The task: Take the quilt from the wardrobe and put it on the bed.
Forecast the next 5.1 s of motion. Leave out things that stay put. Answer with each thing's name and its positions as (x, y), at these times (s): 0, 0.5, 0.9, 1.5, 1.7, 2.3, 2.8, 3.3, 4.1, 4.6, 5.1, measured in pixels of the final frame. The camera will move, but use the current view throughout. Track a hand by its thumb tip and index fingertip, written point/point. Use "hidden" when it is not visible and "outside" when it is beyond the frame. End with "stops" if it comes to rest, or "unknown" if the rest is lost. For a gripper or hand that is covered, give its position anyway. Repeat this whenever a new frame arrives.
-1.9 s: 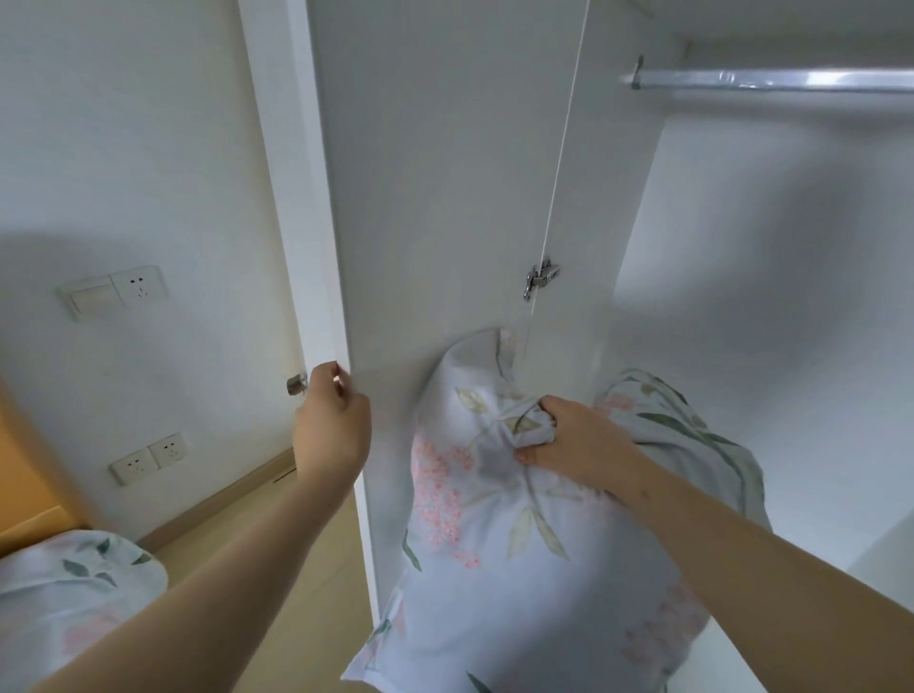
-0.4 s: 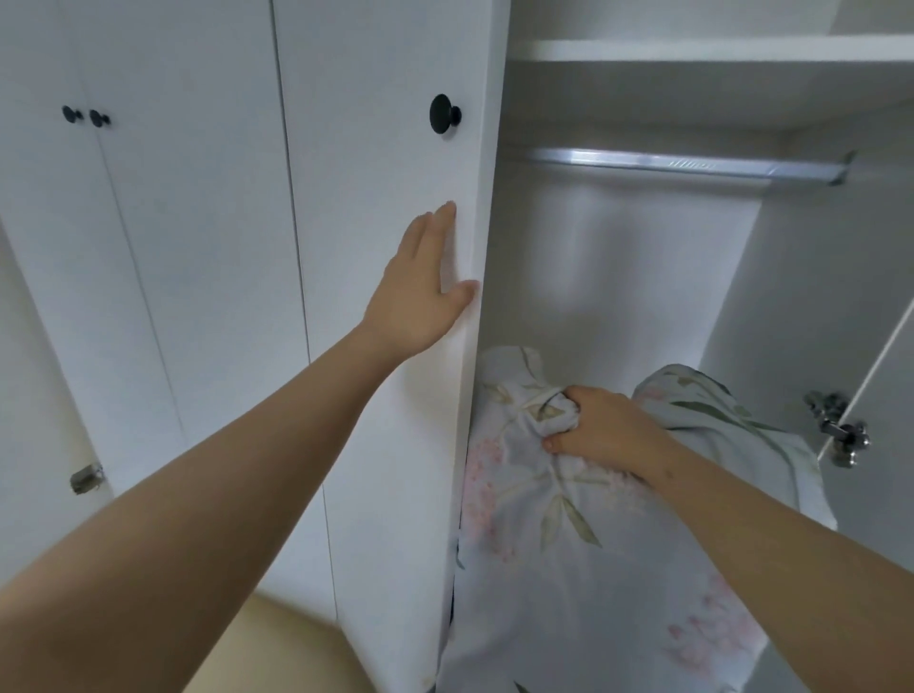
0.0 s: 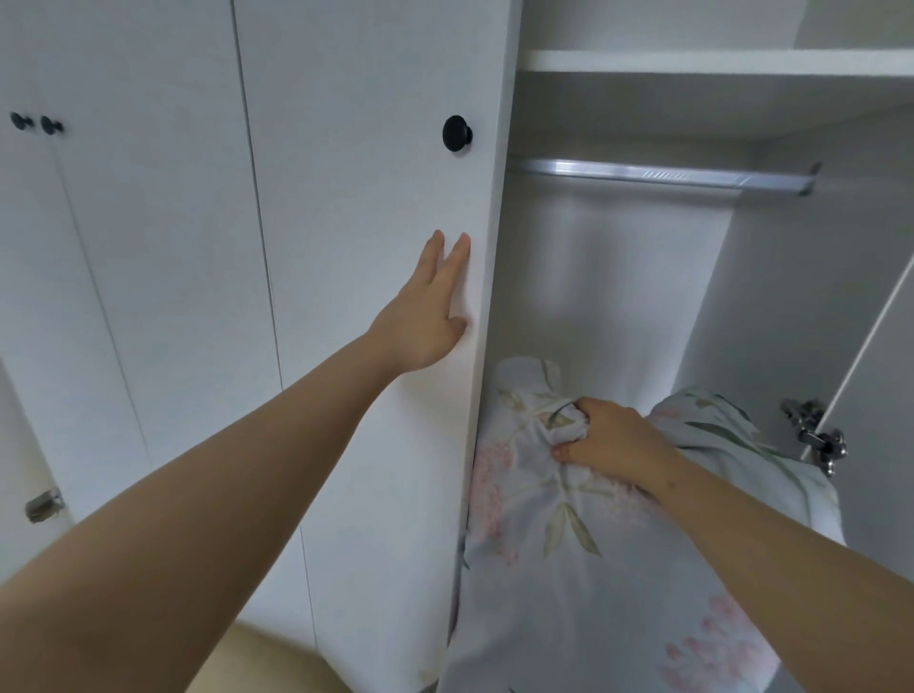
floral pillow: (614, 557) (651, 540) (648, 527) (636, 510) (628, 510) (575, 577) outside outside (513, 596) (287, 517) (283, 497)
white wardrobe door with black knob: (378, 329) (385, 302) (381, 291) (379, 281) (383, 241) stops
white wardrobe door with black knob: (883, 457) (883, 457) (883, 457) (883, 457) (883, 457) (883, 457) (883, 457) outside outside (695, 323) (694, 302)
left hand: (465, 313)/(462, 229) (512, 321)/(490, 237) (509, 329)/(499, 246) (511, 329)/(502, 254) (564, 409)/(584, 310) (628, 490)/(591, 452) (754, 661)/(709, 592) outside (524, 509)/(520, 462) (331, 475)/(333, 439) (329, 442)/(307, 424)
right hand: (547, 448)/(557, 416) (591, 440)/(601, 412) (597, 434)/(609, 409) (588, 420)/(598, 394) (582, 422)/(595, 397) (600, 475)/(628, 440) outside outside outside (575, 324)/(594, 375) (528, 299)/(545, 320)

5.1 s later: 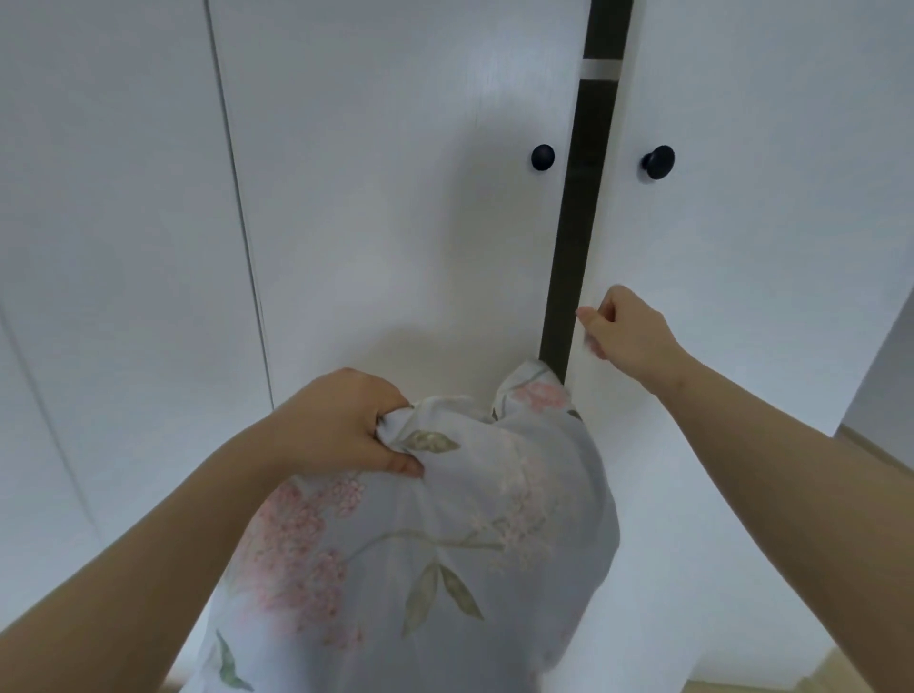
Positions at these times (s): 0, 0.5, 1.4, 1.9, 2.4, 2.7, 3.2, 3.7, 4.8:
floral pillow: (414, 550) (542, 484) (540, 412) (536, 416) (522, 496) (527, 607) outside outside outside
white wardrobe door with black knob: (728, 293) (760, 246) (739, 204) (729, 222) (645, 453) (645, 453) (645, 453) (645, 453) hidden
left hand: (434, 479)/(434, 465) (550, 414)/(518, 399) (555, 346)/(513, 338) (547, 345)/(521, 337) (532, 408)/(518, 409) (567, 531)/(525, 516) outside outside outside
right hand: (580, 302)/(595, 321) (671, 143)/(687, 127) (601, 162)/(601, 159) (595, 176)/(592, 159) (544, 402)/(540, 367) (569, 575)/(561, 498) outside outside outside

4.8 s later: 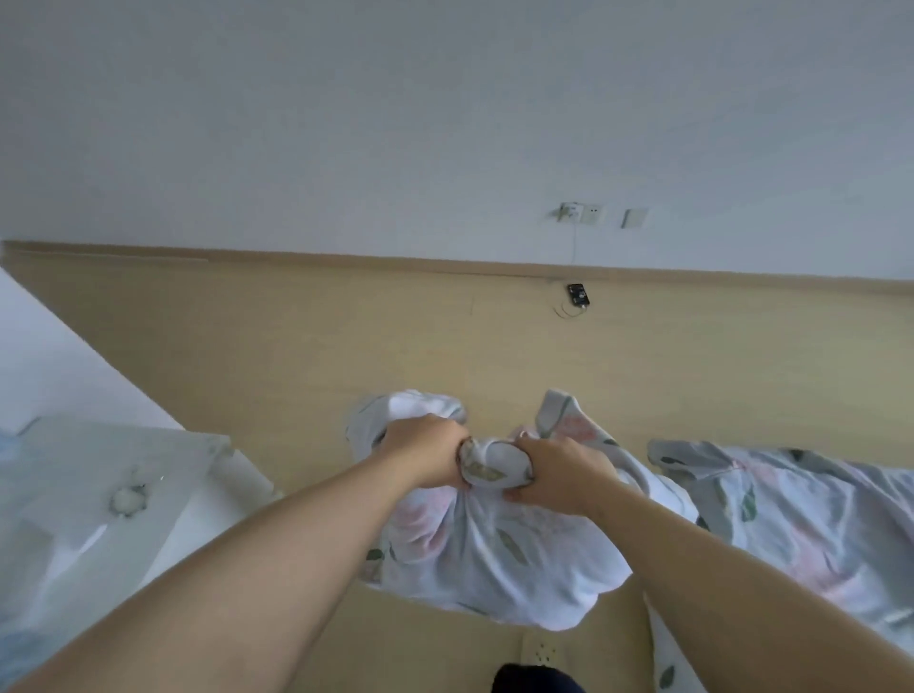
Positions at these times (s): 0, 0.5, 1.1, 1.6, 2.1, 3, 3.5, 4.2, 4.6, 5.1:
floral pillow: (500, 536) (611, 361) (679, 275) (760, 236) (902, 211) outside outside outside outside outside
left hand: (477, 484)/(461, 461) (595, 336)/(581, 320) (679, 249)/(670, 246) (772, 215)/(764, 217) (912, 193)/(903, 190) outside outside outside outside outside
right hand: (503, 484)/(511, 445) (617, 333)/(621, 316) (695, 257)/(701, 250) (783, 222)/(791, 219) outside outside outside outside outside outside

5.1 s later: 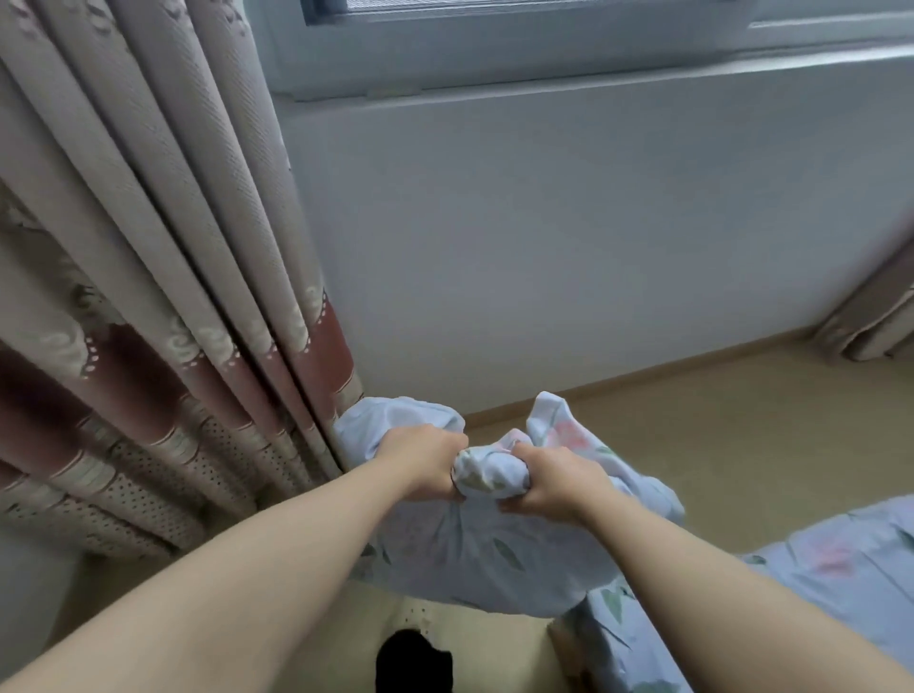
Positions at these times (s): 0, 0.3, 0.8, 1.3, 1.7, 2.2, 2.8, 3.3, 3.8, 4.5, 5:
floral pillow: (493, 536) (504, 480) (569, 449) (672, 415) (739, 417) (819, 399) outside outside outside outside outside
left hand: (465, 487)/(454, 465) (486, 391)/(479, 375) (585, 334)/(581, 320) (732, 294)/(727, 285) (818, 289)/(814, 282) outside outside outside outside outside outside
right hand: (498, 499)/(508, 461) (509, 402)/(523, 383) (605, 352)/(618, 345) (747, 311)/(759, 311) (837, 300)/(846, 298) outside outside outside outside outside outside

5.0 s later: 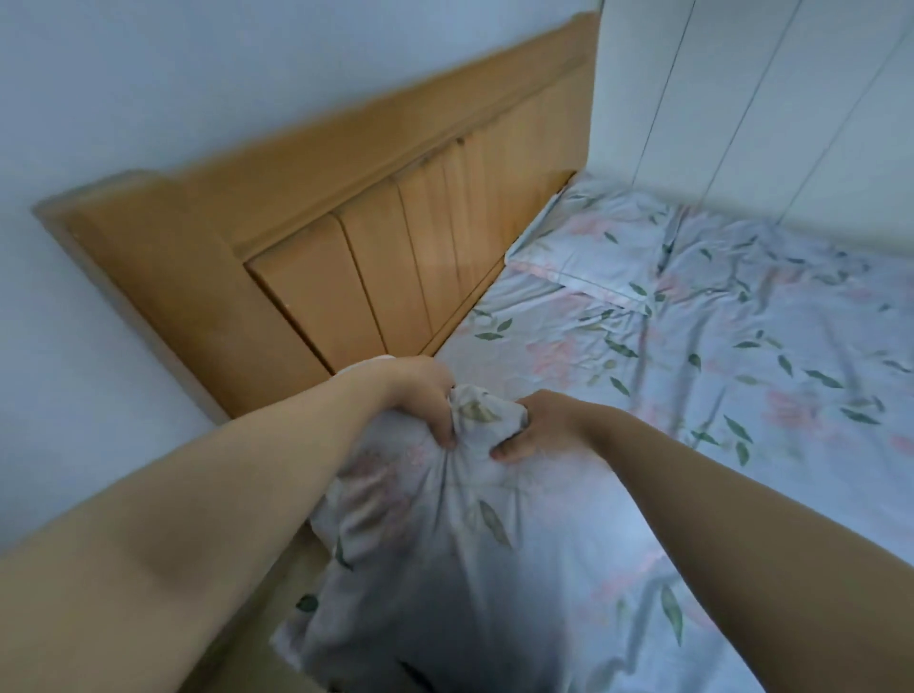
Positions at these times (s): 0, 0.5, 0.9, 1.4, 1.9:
floral pillow: (471, 550) (530, 423) (550, 439) (550, 439) (556, 417)
left hand: (455, 448)/(446, 429) (566, 231)/(570, 228) (544, 332)/(545, 330) (545, 385)/(529, 369) (525, 392)/(522, 386)
right hand: (491, 459)/(490, 438) (620, 261)/(621, 251) (617, 347)/(615, 330) (589, 398)/(609, 393) (587, 409)/(603, 396)

